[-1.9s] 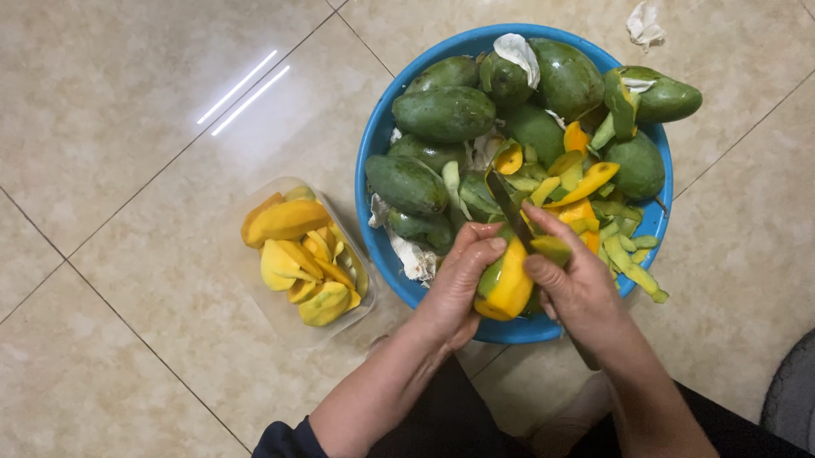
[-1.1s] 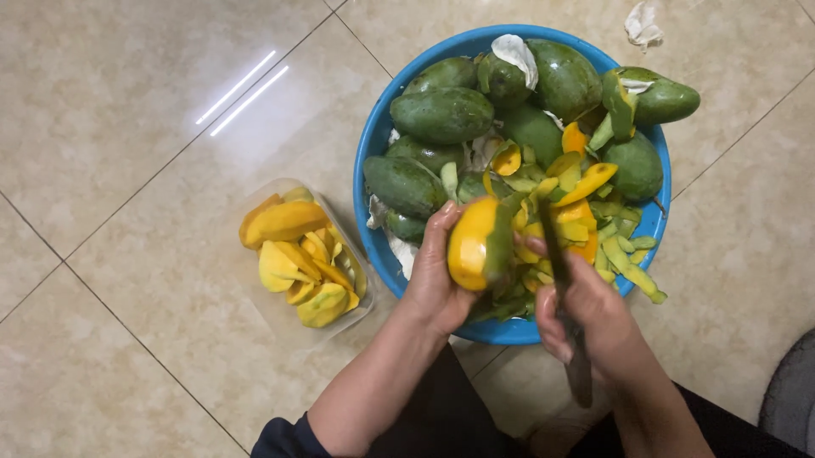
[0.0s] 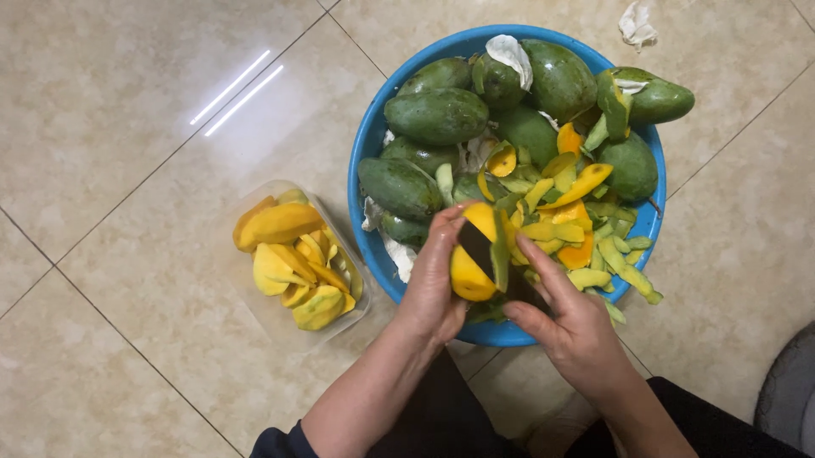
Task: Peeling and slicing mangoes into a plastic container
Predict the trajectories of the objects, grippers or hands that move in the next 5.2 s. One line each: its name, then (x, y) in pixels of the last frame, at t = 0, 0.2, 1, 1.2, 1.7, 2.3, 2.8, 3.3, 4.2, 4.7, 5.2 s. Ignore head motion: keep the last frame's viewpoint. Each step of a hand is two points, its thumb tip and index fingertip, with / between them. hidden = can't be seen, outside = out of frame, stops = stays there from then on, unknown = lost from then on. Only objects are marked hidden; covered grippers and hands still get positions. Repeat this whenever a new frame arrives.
mango with exposed yellow flesh: (479, 252) (484, 258) (483, 257) (509, 289) (480, 236) (485, 239) (485, 242) (490, 257) (481, 239) (482, 241) (479, 245)
dark-bladed knife with wooden handle: (530, 293) (528, 281) (537, 298) (544, 274) (539, 301) (523, 284) (531, 286) (535, 269) (522, 313) (520, 287) (525, 290)
left hand: (460, 224)/(475, 207) (468, 228)/(477, 224) (460, 228)/(469, 219) (495, 259)/(514, 235) (457, 216)/(471, 193) (464, 219)/(473, 204) (464, 227)/(478, 196) (473, 224)/(485, 203) (457, 219)/(473, 211) (459, 222)/(477, 219) (462, 228)/(471, 204)
right hand: (510, 317)/(521, 244) (511, 301)/(515, 233) (526, 278)/(522, 229) (556, 234)/(522, 252) (527, 332)/(514, 253) (496, 305)/(515, 234) (516, 308)/(526, 243) (524, 275)/(530, 217) (498, 337)/(513, 255) (493, 308)/(511, 246) (508, 314)/(515, 244)

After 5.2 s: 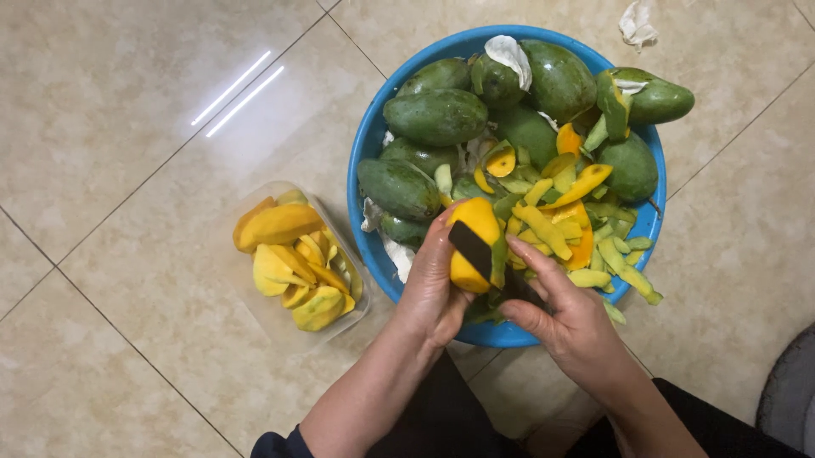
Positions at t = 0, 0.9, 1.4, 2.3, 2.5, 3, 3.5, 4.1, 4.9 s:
dark-bladed knife with wooden handle: (522, 290) (524, 272) (528, 273) (567, 285) (578, 270) (568, 268) (561, 263) (512, 303) (516, 279)
left hand: (459, 228)/(468, 204) (459, 230)/(479, 211) (463, 233)/(482, 213) (465, 216)/(473, 204) (460, 226)/(465, 199) (451, 216)/(461, 205) (450, 216)/(465, 214) stops
right hand: (506, 314)/(512, 244) (514, 276)/(517, 217) (517, 274)/(519, 217) (555, 271)/(556, 219) (562, 283)/(553, 244) (542, 282)/(562, 231) (549, 299)/(550, 228) (499, 328)/(490, 255) (493, 303)/(501, 230)

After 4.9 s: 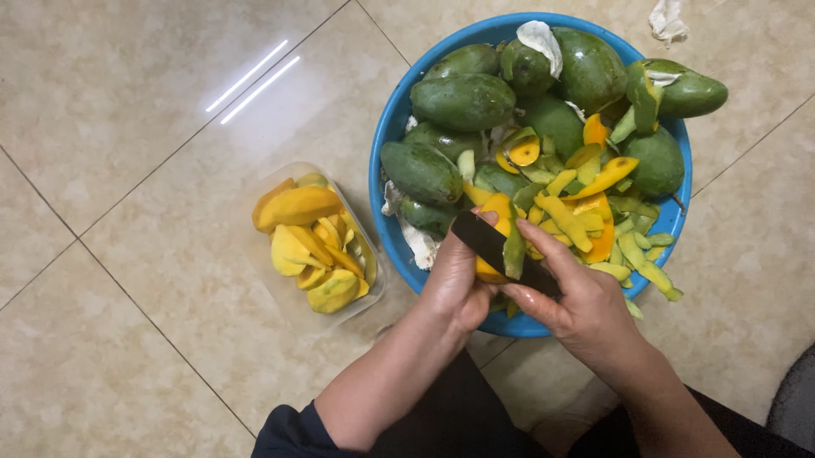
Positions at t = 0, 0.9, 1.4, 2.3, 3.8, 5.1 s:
mango with exposed yellow flesh: (498, 238) (495, 253) (513, 295) (482, 249) (472, 256) (497, 272)
dark-bladed knife with wooden handle: (539, 277) (547, 270) (568, 265) (521, 315) (528, 296) (556, 287)
left hand: (487, 220)/(492, 211) (483, 237)/(496, 215) (508, 275)/(536, 258) (464, 223)/(484, 215) (459, 234)/(470, 217) (492, 268)/(497, 235)
right hand: (514, 300)/(525, 227) (537, 288)/(535, 225) (568, 224)/(546, 213) (499, 344)/(504, 267) (516, 313)/(515, 249) (543, 270)/(523, 229)

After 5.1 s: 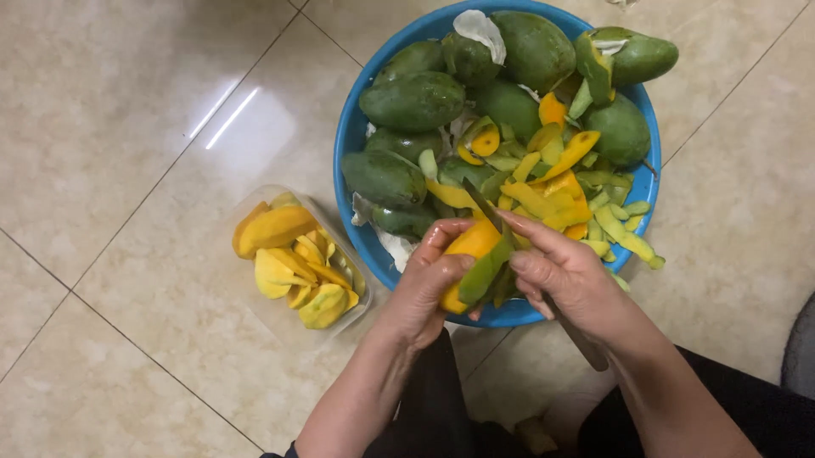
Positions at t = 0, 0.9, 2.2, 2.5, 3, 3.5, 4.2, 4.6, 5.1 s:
mango with exposed yellow flesh: (474, 266) (454, 228) (470, 236) (474, 240) (461, 236) (469, 238) (502, 265) (478, 243) (496, 260)
dark-bladed knife with wooden handle: (535, 274) (559, 299) (539, 307) (534, 302) (536, 300) (529, 273) (562, 266) (561, 300) (591, 281)
left hand: (467, 263)/(471, 228) (434, 209)/(448, 177) (447, 211)/(467, 201) (454, 213)/(472, 201) (437, 219)/(453, 196) (453, 222)/(461, 203) (478, 235)/(493, 215) (458, 222)/(472, 199) (479, 241)/(500, 206)
right hand: (519, 258)/(498, 219) (561, 234)/(517, 236) (514, 334)/(515, 262) (512, 321)/(515, 254) (512, 323)/(513, 248) (513, 296)/(515, 227) (573, 215)/(540, 244) (544, 296)/(522, 238) (575, 235)/(557, 195)

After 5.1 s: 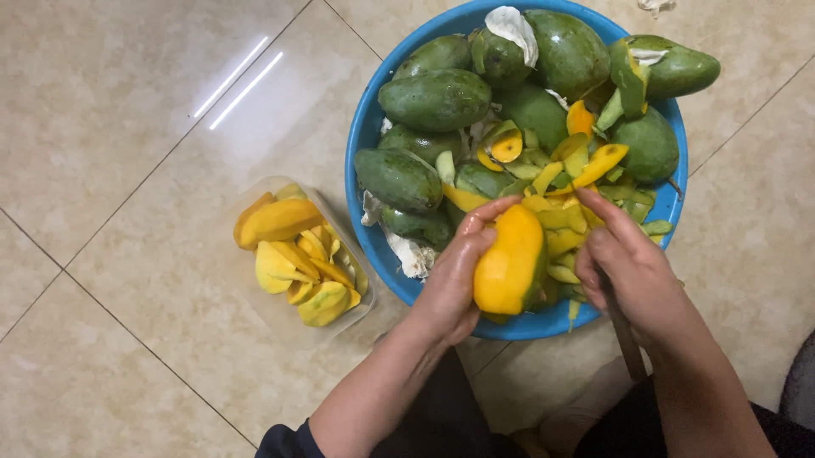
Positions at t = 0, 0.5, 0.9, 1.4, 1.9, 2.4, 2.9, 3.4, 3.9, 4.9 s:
mango with exposed yellow flesh: (511, 260) (489, 238) (488, 231) (483, 238) (491, 253) (509, 288) (480, 247) (486, 249) (472, 255) (497, 314)
dark-bladed knife with wooden handle: (607, 286) (542, 321) (530, 302) (541, 297) (551, 274) (569, 280) (558, 332) (546, 310) (558, 304) (565, 264)
left hand: (495, 239)/(517, 203) (469, 215)/(485, 198) (467, 219)/(478, 196) (465, 222)/(470, 204) (476, 236)/(483, 213) (503, 259)/(518, 238) (464, 214)/(483, 204) (469, 220)/(480, 215) (461, 224)/(466, 217) (497, 293)/(517, 273)
right hand: (595, 238)/(577, 194) (514, 345)/(525, 266) (505, 323)/(518, 257) (518, 322)/(540, 241) (533, 294)/(535, 228) (562, 233)/(531, 213) (535, 358)/(533, 276) (518, 334)/(533, 258) (533, 326)/(538, 249) (554, 274)/(544, 218)

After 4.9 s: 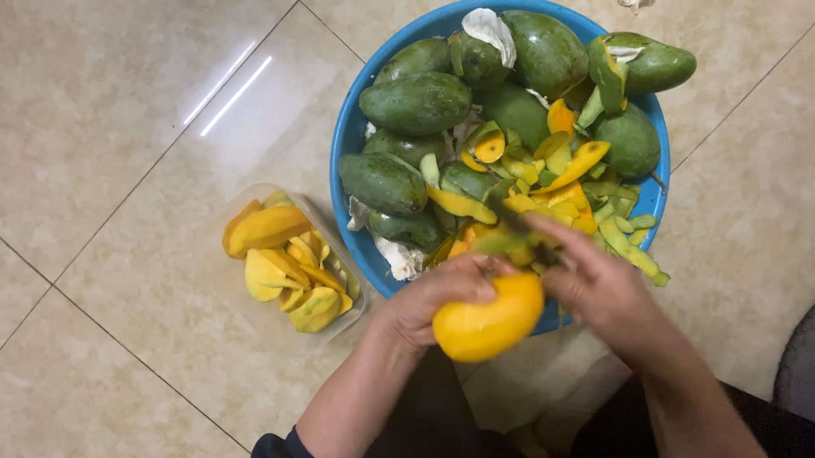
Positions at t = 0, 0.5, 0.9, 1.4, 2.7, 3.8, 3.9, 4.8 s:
mango with exposed yellow flesh: (489, 316) (402, 289) (343, 308) (348, 274) (337, 278) (325, 291) (301, 295) (319, 296)
dark-bladed knife with wooden handle: (556, 263) (591, 281) (569, 254) (403, 336) (378, 298) (357, 284) (352, 281) (359, 286)
left hand: (488, 294)/(509, 274) (387, 269)/(425, 241) (313, 290)/(347, 257) (318, 263)/(332, 234) (298, 254)/(319, 239) (263, 274)/(315, 248) (217, 307)/(304, 242) (301, 306)/(326, 266)
right hand: (545, 274)/(534, 218) (562, 256)/(543, 219) (544, 254)/(527, 195) (394, 359)/(365, 289) (375, 325)/(338, 256) (351, 306)/(324, 253) (347, 307)/(317, 245) (362, 309)/(319, 245)

